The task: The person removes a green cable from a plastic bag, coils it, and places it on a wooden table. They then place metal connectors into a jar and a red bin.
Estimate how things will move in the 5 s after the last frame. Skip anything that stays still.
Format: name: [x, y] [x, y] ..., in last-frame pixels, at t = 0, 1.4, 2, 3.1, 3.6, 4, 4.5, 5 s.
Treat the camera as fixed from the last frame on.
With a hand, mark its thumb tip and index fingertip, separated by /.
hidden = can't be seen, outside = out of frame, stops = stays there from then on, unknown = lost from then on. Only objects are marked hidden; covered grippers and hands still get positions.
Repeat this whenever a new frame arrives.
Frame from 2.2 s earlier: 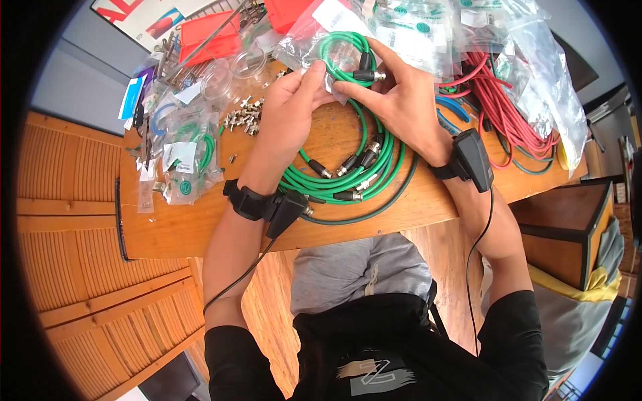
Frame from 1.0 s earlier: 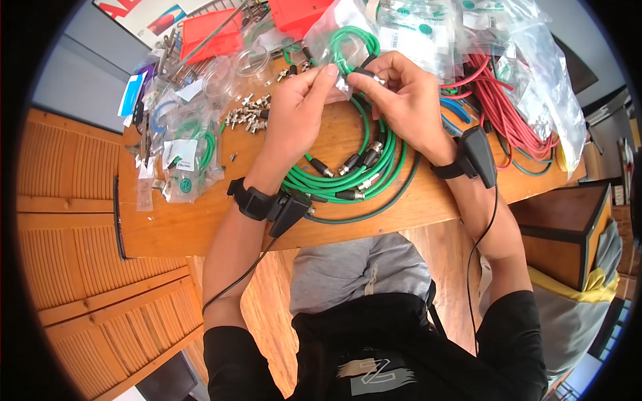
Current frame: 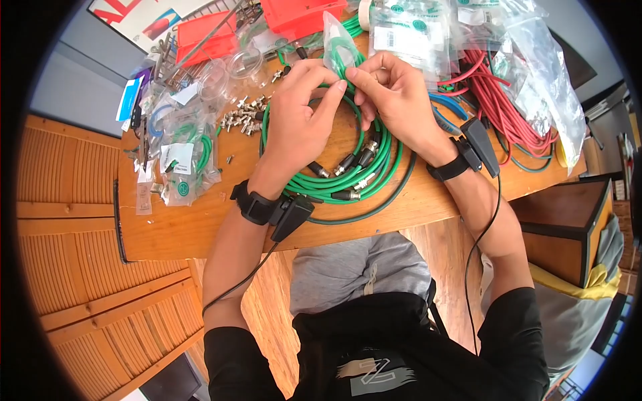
short coiled green cable: [346, 62] [332, 54] [316, 82] [338, 86] [341, 106] [350, 112] [342, 98] [342, 99]
clear plastic bag with white label: [340, 48] [318, 48] [294, 67] [325, 72] [325, 77] [335, 82] [329, 71] [332, 71]
left hand: [342, 84]/[339, 82] [276, 42]/[304, 40] [285, 54]/[296, 47] [333, 86]/[335, 67] [328, 98]/[338, 71] [338, 104]/[350, 71] [329, 86]/[337, 66] [360, 90]/[352, 66]
right hand: [350, 73]/[356, 79] [350, 89]/[357, 76] [345, 83]/[340, 56] [359, 72]/[356, 61] [356, 86]/[351, 70] [356, 88]/[358, 67] [361, 65]/[373, 62] [357, 69]/[358, 82]

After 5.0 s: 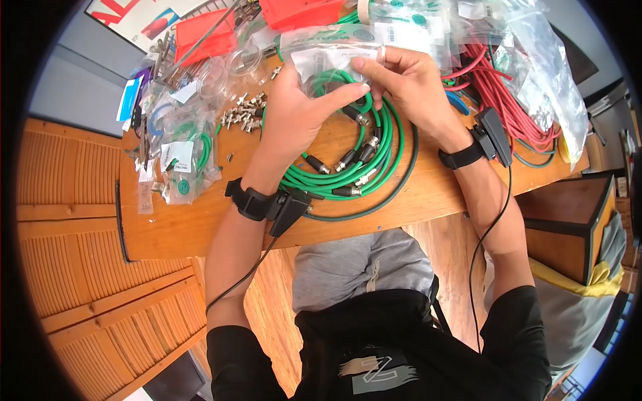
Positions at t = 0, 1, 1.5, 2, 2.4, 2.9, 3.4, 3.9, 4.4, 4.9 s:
short coiled green cable: [341, 94] [323, 95] [336, 94] [317, 87] [301, 76] [317, 87] [328, 91] [344, 106] [344, 108] [341, 102]
clear plastic bag with white label: [331, 66] [327, 71] [337, 69] [331, 68] [311, 56] [321, 66] [328, 68] [332, 77] [326, 82] [324, 72]
left hand: [359, 85]/[350, 60] [339, 79]/[330, 66] [361, 93]/[339, 63] [342, 80]/[331, 61] [323, 62]/[313, 56] [327, 69]/[329, 65] [318, 58]/[330, 52] [337, 68]/[351, 68] [341, 78]/[345, 73] [370, 104]/[360, 77]
right hand: [356, 63]/[358, 77] [354, 66]/[356, 82] [356, 60]/[359, 79] [354, 66]/[362, 84] [356, 69]/[369, 69] [351, 72]/[339, 64] [352, 88]/[342, 71] [355, 92]/[354, 78] [362, 89]/[364, 81] [364, 72]/[368, 72]

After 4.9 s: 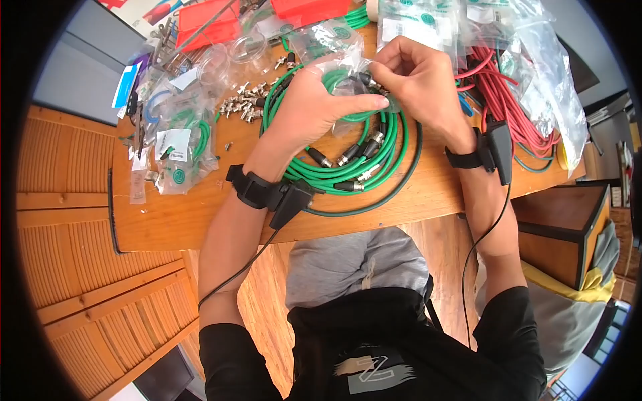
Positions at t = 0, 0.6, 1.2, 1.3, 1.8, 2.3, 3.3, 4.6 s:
short coiled green cable: [352, 94] [326, 85] [314, 93] [257, 98] [153, 150] [166, 149] [154, 151] [154, 151]
clear plastic bag with white label: [336, 62] [323, 51] [295, 66] [245, 65] [154, 120] [164, 130] [157, 144] [157, 144]
green cable with metal connectors: hidden hidden hidden hidden [328, 118] [328, 118] [328, 114] [355, 35]
left hand: [380, 98]/[369, 71] [346, 76]/[335, 63] [328, 57]/[330, 33] [279, 58]/[286, 37] [164, 115]/[141, 103] [184, 126]/[171, 102] [287, 76]/[282, 65] [292, 79]/[303, 84]
right hand: [374, 66]/[377, 67] [361, 77]/[368, 71] [377, 46]/[362, 66] [383, 40]/[365, 59] [379, 42]/[368, 58] [378, 45]/[375, 61] [361, 80]/[377, 68] [442, 13]/[437, 21]

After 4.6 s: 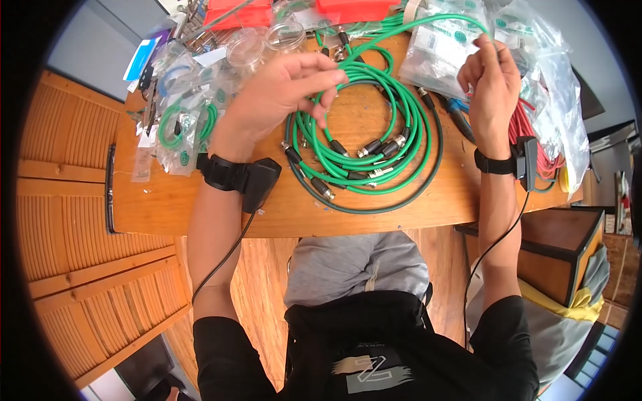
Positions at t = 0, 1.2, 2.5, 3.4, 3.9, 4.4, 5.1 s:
green cable with metal connectors: [401, 42] [346, 63] [395, 80] [383, 94] [379, 89] [368, 94] [381, 84]
left hand: [338, 73]/[345, 80] [236, 19]/[260, 21] [348, 65]/[358, 80] [348, 53]/[365, 78] [378, 84]/[370, 77] [352, 61]/[346, 71] [336, 66]/[339, 42]
right hand: [483, 37]/[476, 43] [438, 57]/[447, 52] [444, 56]/[443, 19] [393, 78]/[386, 74] [387, 77]/[388, 71] [402, 79]/[408, 72] [404, 68]/[432, 88]

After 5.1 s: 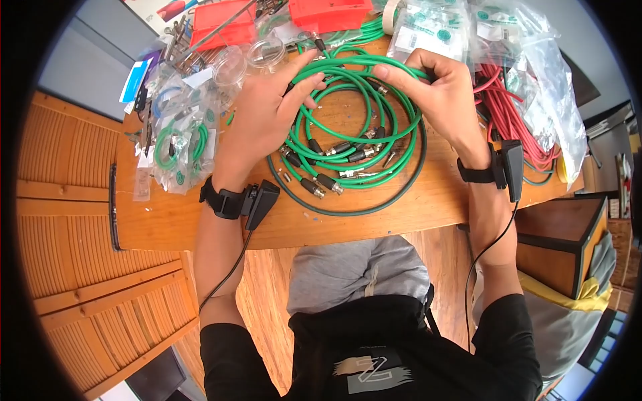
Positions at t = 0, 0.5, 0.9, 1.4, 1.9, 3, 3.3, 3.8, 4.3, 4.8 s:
green cable with metal connectors: [359, 92] [359, 76] [359, 54] [349, 73] [346, 97] [329, 50] [323, 62] [349, 79] [357, 68] [355, 72]
left hand: [312, 80]/[314, 55] [295, 68]/[303, 57] [278, 57]/[288, 54] [320, 69]/[311, 69] [309, 82]/[311, 88] [277, 53]/[299, 61] [274, 60]/[295, 59] [335, 100]/[335, 84] [343, 107]/[338, 93] [341, 88]/[333, 82]
right hand: [378, 74]/[410, 91] [398, 76]/[410, 79] [415, 68]/[422, 63] [364, 92]/[390, 102] [398, 73]/[396, 80] [401, 58]/[392, 82] [390, 69]/[387, 96] [403, 69]/[392, 76] [409, 60]/[404, 65] [401, 79]/[405, 81]

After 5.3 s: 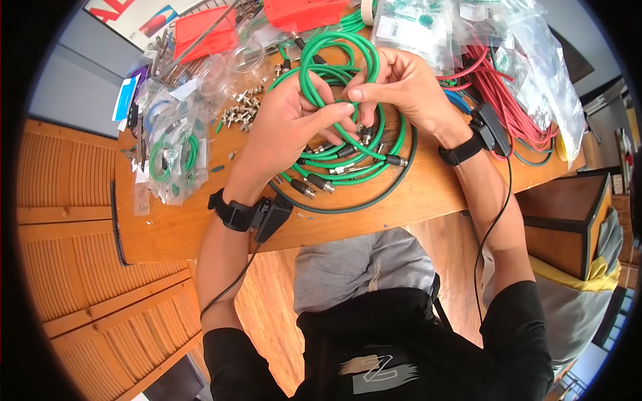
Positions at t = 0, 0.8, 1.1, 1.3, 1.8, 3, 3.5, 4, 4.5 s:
green cable with metal connectors: [340, 74] [322, 74] [324, 75] [325, 73] [337, 92] [354, 88] [329, 65] [319, 55] [334, 74]
left hand: [345, 104]/[333, 100] [327, 104]/[333, 88] [331, 102]/[337, 92] [332, 101]/[340, 89] [346, 121]/[351, 120] [364, 134]/[357, 85] [339, 99]/[330, 84] [334, 92]/[322, 79] [327, 85]/[332, 85]
right hand: [351, 92]/[378, 88] [336, 118]/[345, 55] [341, 114]/[340, 63] [346, 109]/[343, 63] [350, 84]/[361, 87] [359, 67]/[367, 71] [355, 72]/[366, 51] [361, 54]/[365, 52] [350, 80]/[343, 66]

